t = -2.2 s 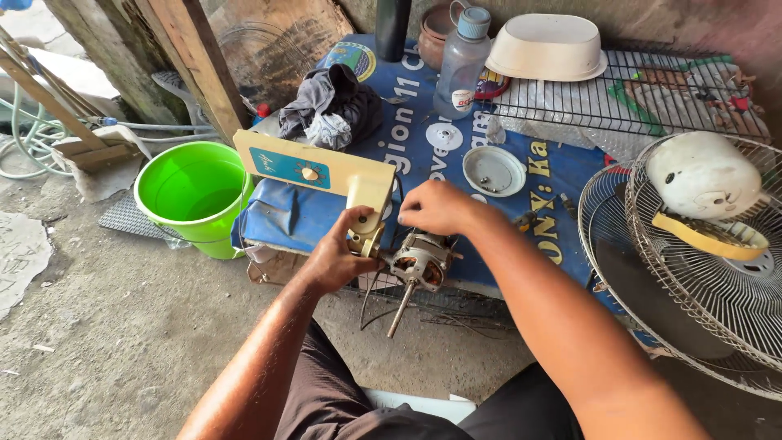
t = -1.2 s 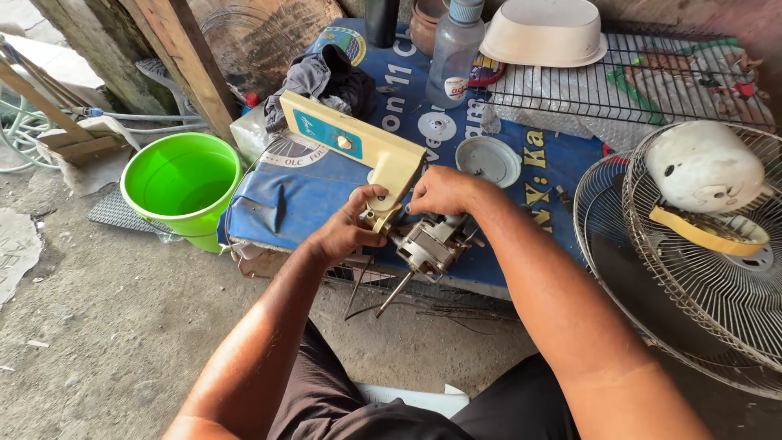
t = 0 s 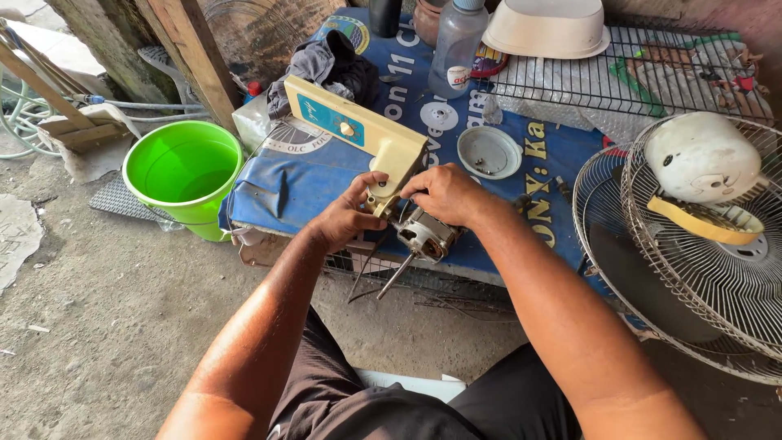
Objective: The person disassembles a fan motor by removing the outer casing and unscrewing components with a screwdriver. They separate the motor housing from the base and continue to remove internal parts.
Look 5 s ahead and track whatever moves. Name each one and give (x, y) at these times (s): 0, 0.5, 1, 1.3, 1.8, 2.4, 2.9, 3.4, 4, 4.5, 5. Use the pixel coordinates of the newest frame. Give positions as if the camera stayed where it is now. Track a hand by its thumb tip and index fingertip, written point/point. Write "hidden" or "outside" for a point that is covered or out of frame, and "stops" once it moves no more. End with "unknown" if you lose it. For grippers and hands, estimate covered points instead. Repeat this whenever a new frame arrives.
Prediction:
left hand: (381, 227)/(385, 176) (391, 228)/(376, 166) (397, 221)/(381, 171) (392, 222)/(378, 173) (391, 221)/(376, 173) (388, 223)/(374, 174) (394, 222)/(375, 175) (389, 230)/(378, 180) (390, 229)/(404, 200) (392, 218)/(388, 205) (379, 183)/(372, 179)
right hand: (415, 199)/(403, 192) (411, 192)/(407, 185) (415, 188)/(411, 179) (486, 199)/(487, 186) (475, 249)/(474, 243) (471, 226)/(465, 230) (480, 216)/(475, 214) (478, 218)/(474, 210) (481, 224)/(474, 211) (480, 226)/(474, 213) (478, 219)/(470, 218)

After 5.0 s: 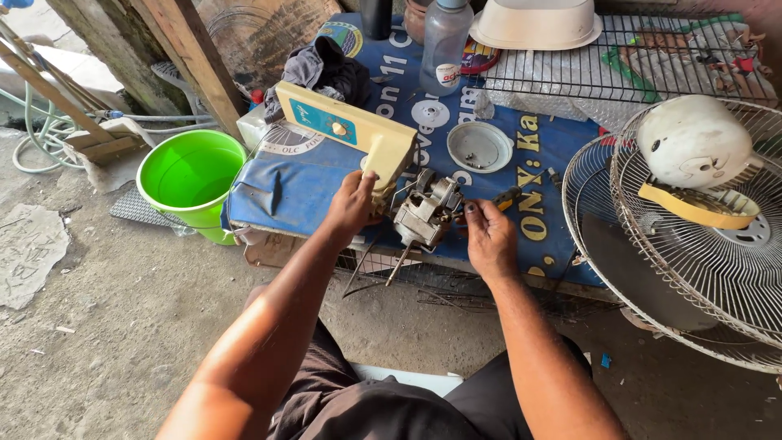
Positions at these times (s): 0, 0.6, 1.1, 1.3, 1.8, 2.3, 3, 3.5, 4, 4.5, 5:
fan motor with cream mounting base: (422, 215) (416, 153) (397, 141) (403, 155) (434, 215) (435, 210) stops
left hand: (370, 177)/(365, 175) (322, 141)/(344, 128) (314, 145)/(339, 138) (319, 152)/(343, 141) (371, 181)/(372, 177) (384, 206)/(382, 179) (396, 208)/(396, 192) (399, 208)/(395, 191) (392, 209)/(391, 189) stops
right hand: (467, 208)/(460, 208) (487, 107)/(484, 119) (456, 86)/(461, 107) (461, 102)/(463, 115) (482, 189)/(474, 188) (479, 193)/(473, 192) (476, 197)/(470, 196) (481, 195)/(470, 194) (477, 192)/(471, 195) (482, 196)/(477, 198) (475, 194)/(467, 196)

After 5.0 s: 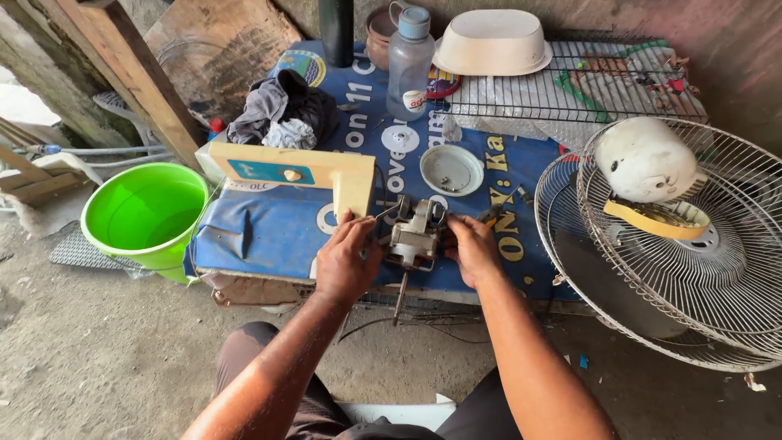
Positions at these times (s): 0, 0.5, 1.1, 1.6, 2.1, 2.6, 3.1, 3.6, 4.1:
right hand: (451, 220)/(444, 223) (453, 223)/(448, 226) (454, 223)/(449, 220) (408, 202)/(410, 191) (404, 207)/(406, 196) (403, 206)/(407, 193) (418, 188)/(411, 187) (468, 209)/(462, 202) (456, 229)/(452, 212)

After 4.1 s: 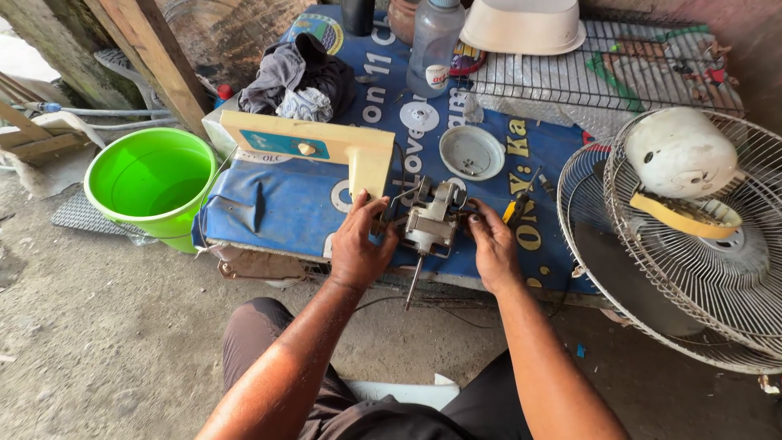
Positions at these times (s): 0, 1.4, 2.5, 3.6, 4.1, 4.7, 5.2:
fan motor with cream mounting base: (430, 224) (412, 218) stops
left hand: (389, 226)/(383, 203) (380, 209)/(366, 182) (376, 211)/(368, 192) (399, 188)/(384, 187) (383, 193)/(375, 191) (382, 199)/(384, 191) (382, 199)/(384, 191)
right hand: (472, 217)/(469, 199) (461, 217)/(463, 218) (458, 222)/(459, 212) stops

